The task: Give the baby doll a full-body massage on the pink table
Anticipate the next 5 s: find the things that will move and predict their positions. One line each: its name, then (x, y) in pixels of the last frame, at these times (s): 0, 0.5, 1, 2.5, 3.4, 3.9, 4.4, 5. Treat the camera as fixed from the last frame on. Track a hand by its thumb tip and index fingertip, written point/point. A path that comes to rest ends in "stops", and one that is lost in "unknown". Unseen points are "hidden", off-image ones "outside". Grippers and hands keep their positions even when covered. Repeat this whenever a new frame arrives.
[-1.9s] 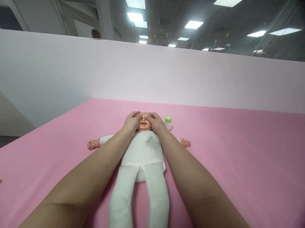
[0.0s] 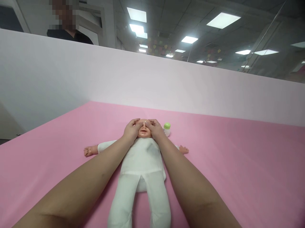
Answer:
left hand: (143, 122)/(140, 119) (141, 123)/(140, 119) (142, 121)/(140, 119) (144, 130)/(141, 118) (143, 128)/(138, 118) (140, 124)/(138, 119) (144, 128)/(137, 118) (139, 122)/(139, 119)
right hand: (146, 123)/(148, 120) (148, 124)/(148, 119) (149, 121)/(148, 119) (149, 123)/(150, 119) (147, 129)/(151, 118) (151, 124)/(149, 119) (145, 130)/(151, 118) (151, 125)/(150, 119)

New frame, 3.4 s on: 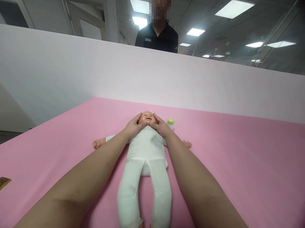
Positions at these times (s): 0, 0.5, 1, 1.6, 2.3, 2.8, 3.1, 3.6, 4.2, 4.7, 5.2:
left hand: (147, 121)/(142, 113) (143, 118)/(142, 113) (147, 122)/(140, 113) (143, 116)/(143, 114) (146, 121)/(140, 113) (144, 119)/(141, 113) (148, 124)/(141, 113) (147, 124)/(141, 113) (146, 122)/(140, 113) (146, 122)/(140, 113) (143, 118)/(140, 113)
right hand: (150, 123)/(154, 113) (155, 118)/(153, 113) (149, 123)/(154, 113) (154, 119)/(154, 114) (150, 123)/(153, 113) (153, 117)/(153, 114) (148, 123)/(154, 114) (148, 123)/(154, 113) (152, 120)/(154, 114) (150, 123)/(154, 114) (152, 118)/(153, 114)

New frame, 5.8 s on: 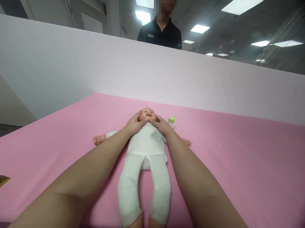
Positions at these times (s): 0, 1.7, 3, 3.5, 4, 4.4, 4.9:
right hand: (150, 120)/(151, 115) (157, 116)/(152, 119) (167, 126)/(168, 116) (167, 126)/(170, 115) (152, 124)/(157, 110) (120, 152)/(124, 134) (111, 160)/(120, 127)

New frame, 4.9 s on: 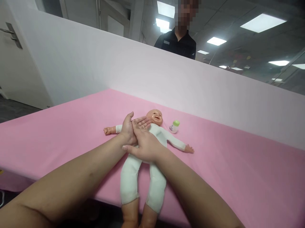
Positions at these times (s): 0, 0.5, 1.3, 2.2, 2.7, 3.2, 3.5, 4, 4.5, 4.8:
left hand: (134, 111)/(146, 114) (129, 110)/(141, 114) (129, 108)/(141, 112) (141, 114)/(147, 120) (150, 126)/(153, 129) (149, 133)/(153, 128) (151, 136)/(153, 127) (157, 143)/(153, 126) (156, 145)/(156, 132) (153, 152)/(160, 155)
right hand: (123, 147)/(132, 120) (122, 148)/(132, 125) (123, 146)/(134, 123) (128, 145)/(135, 124) (143, 152)/(142, 143) (155, 172)/(144, 160) (154, 174)/(147, 149) (157, 149)/(154, 134) (163, 136)/(162, 129) (163, 136)/(161, 129)

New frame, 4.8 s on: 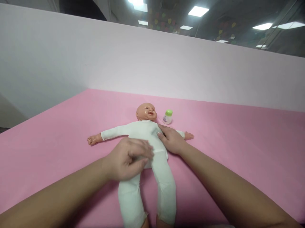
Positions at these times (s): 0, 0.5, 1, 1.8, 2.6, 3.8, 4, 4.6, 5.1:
left hand: (148, 159)/(156, 160) (154, 152)/(160, 137) (147, 135)/(145, 121) (140, 130)/(142, 122) (144, 136)/(144, 124) (157, 145)/(158, 130) (152, 137)/(151, 124) (141, 129)/(143, 122) (143, 132)/(144, 123)
right hand: (158, 132)/(154, 125) (157, 135)/(155, 126) (157, 138)/(155, 127) (149, 199)/(133, 185) (158, 134)/(156, 124) (159, 135)/(158, 127) (158, 136)/(158, 126) (154, 224)/(134, 222) (147, 154)/(139, 142)

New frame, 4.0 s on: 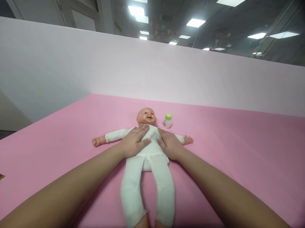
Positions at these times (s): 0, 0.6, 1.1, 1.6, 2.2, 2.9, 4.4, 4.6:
left hand: (151, 139)/(150, 127) (141, 132)/(143, 125) (142, 134)/(143, 126) (138, 132)/(141, 128) (152, 167)/(159, 168) (152, 139)/(151, 127) (134, 135)/(136, 129) (124, 135)/(124, 129)
right hand: (157, 138)/(156, 130) (150, 213)/(132, 211) (145, 155)/(139, 143) (156, 135)/(154, 126) (157, 135)/(155, 126) (154, 138)/(153, 128) (162, 138)/(161, 132) (171, 140)/(172, 135)

